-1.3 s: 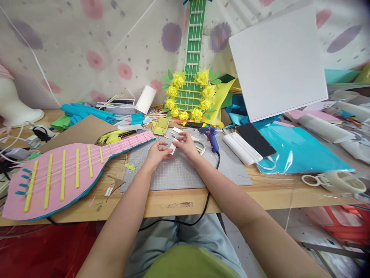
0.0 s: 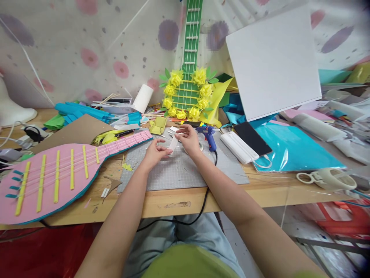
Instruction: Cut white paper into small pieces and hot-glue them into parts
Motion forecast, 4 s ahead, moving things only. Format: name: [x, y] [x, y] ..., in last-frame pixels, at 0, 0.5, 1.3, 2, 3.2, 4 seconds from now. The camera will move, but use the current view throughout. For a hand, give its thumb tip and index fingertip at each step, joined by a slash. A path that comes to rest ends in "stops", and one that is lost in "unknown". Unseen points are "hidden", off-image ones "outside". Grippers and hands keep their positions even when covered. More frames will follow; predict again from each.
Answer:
white-handled scissors: [200, 146] [200, 146] [187, 143] [182, 150] [182, 147] [188, 142]
small white paper strip: [173, 144] [168, 144] [156, 143] [152, 144] [157, 146] [147, 146]
left hand: [172, 150]/[165, 142] [171, 143]/[164, 139] [156, 142]/[154, 140] [155, 141]/[149, 138] [160, 143]/[153, 140] [150, 147]/[143, 142]
right hand: [175, 135]/[180, 128] [171, 135]/[173, 130] [191, 149]/[193, 146] [186, 143]/[179, 160] [182, 141]/[177, 155] [188, 147]/[192, 143]

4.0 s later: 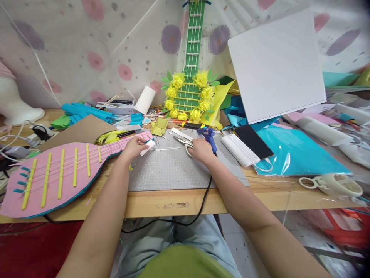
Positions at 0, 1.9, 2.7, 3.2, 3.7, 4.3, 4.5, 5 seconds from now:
blue hot glue gun: [209, 136] [209, 136] [209, 136] [209, 136] [197, 133] [184, 141] stops
left hand: [150, 147]/[144, 142] [134, 136]/[133, 137] [164, 147]/[162, 146] [162, 144]/[161, 146] stops
right hand: [188, 148]/[192, 145] [156, 137]/[156, 136] [176, 139]/[178, 141] [202, 143]/[209, 142] [191, 137]/[191, 143] [179, 146]/[182, 148] stops

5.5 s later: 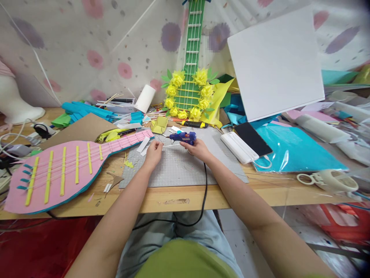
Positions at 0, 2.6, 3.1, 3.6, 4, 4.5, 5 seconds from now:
blue hot glue gun: [185, 137] [209, 134] stops
small white paper strip: [148, 149] [148, 149] [147, 150] [156, 142] [165, 141] [166, 142] [175, 146]
thin white stick: [171, 145] hidden hidden [162, 146] [164, 146] [167, 144] [168, 143]
right hand: [181, 142]/[182, 144] [156, 144]/[156, 140] [155, 149]/[150, 145] [170, 141]/[173, 138] [171, 146]/[172, 141] [169, 142]/[172, 142] [171, 143]/[171, 141]

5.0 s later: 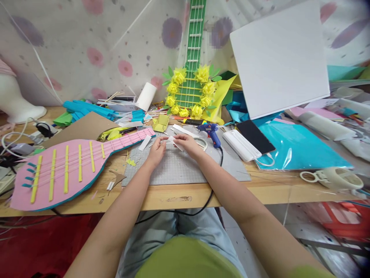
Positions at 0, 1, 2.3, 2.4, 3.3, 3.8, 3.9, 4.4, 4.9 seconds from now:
thin white stick: [170, 141] [170, 141] hidden hidden [170, 141] [167, 136] stops
left hand: [168, 140]/[168, 139] [166, 141]/[168, 140] [169, 146]/[173, 141] [170, 145]/[173, 141] [170, 143]/[168, 134] [170, 144]/[169, 135] [170, 144]/[168, 135] [168, 141]/[160, 137] [169, 141]/[161, 136]
right hand: [173, 141]/[172, 140] [173, 141]/[171, 139] [173, 137]/[176, 142] [173, 137]/[176, 142] [171, 140]/[174, 143] [169, 138]/[173, 145] [170, 137]/[174, 144] [181, 127]/[183, 138] [171, 141]/[174, 134]

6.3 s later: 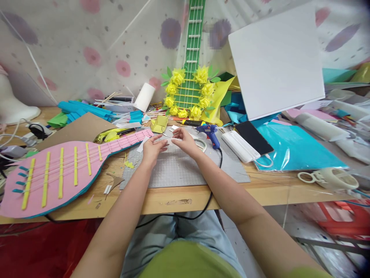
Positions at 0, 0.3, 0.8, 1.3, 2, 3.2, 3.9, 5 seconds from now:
small white paper strip: [169, 141] [168, 142] [170, 143] [168, 137] [170, 139] [176, 135] [172, 134] [175, 134]
left hand: [168, 140]/[163, 136] [168, 141]/[158, 137] [168, 140]/[157, 138] [166, 138]/[155, 139] [168, 140]/[154, 139] [175, 135]/[162, 134] [173, 133]/[161, 135] [174, 136]/[169, 133]
right hand: [173, 140]/[174, 133] [172, 140]/[173, 133] [171, 140]/[174, 132] [166, 143]/[172, 132] [172, 137]/[178, 131] [178, 131]/[184, 127] [171, 140]/[176, 131] [180, 132]/[187, 128]

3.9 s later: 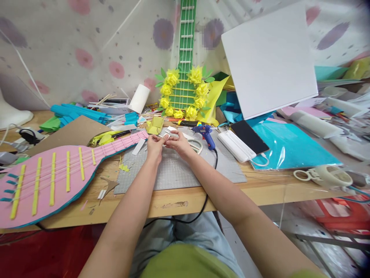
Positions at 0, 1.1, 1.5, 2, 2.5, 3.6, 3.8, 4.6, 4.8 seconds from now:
left hand: [168, 135]/[156, 137] [169, 138]/[164, 134] [169, 138]/[157, 138] [168, 138]/[155, 139] [167, 137]/[157, 140] [169, 139]/[158, 138] [170, 138]/[158, 139] [168, 136]/[159, 137] [168, 136]/[163, 134]
right hand: [166, 142]/[172, 133] [175, 133]/[183, 129] [174, 134]/[181, 130] [171, 136]/[178, 131] [167, 142]/[173, 134] [172, 136]/[179, 131] [172, 136]/[178, 131] [168, 140]/[175, 133] [169, 139]/[176, 133]

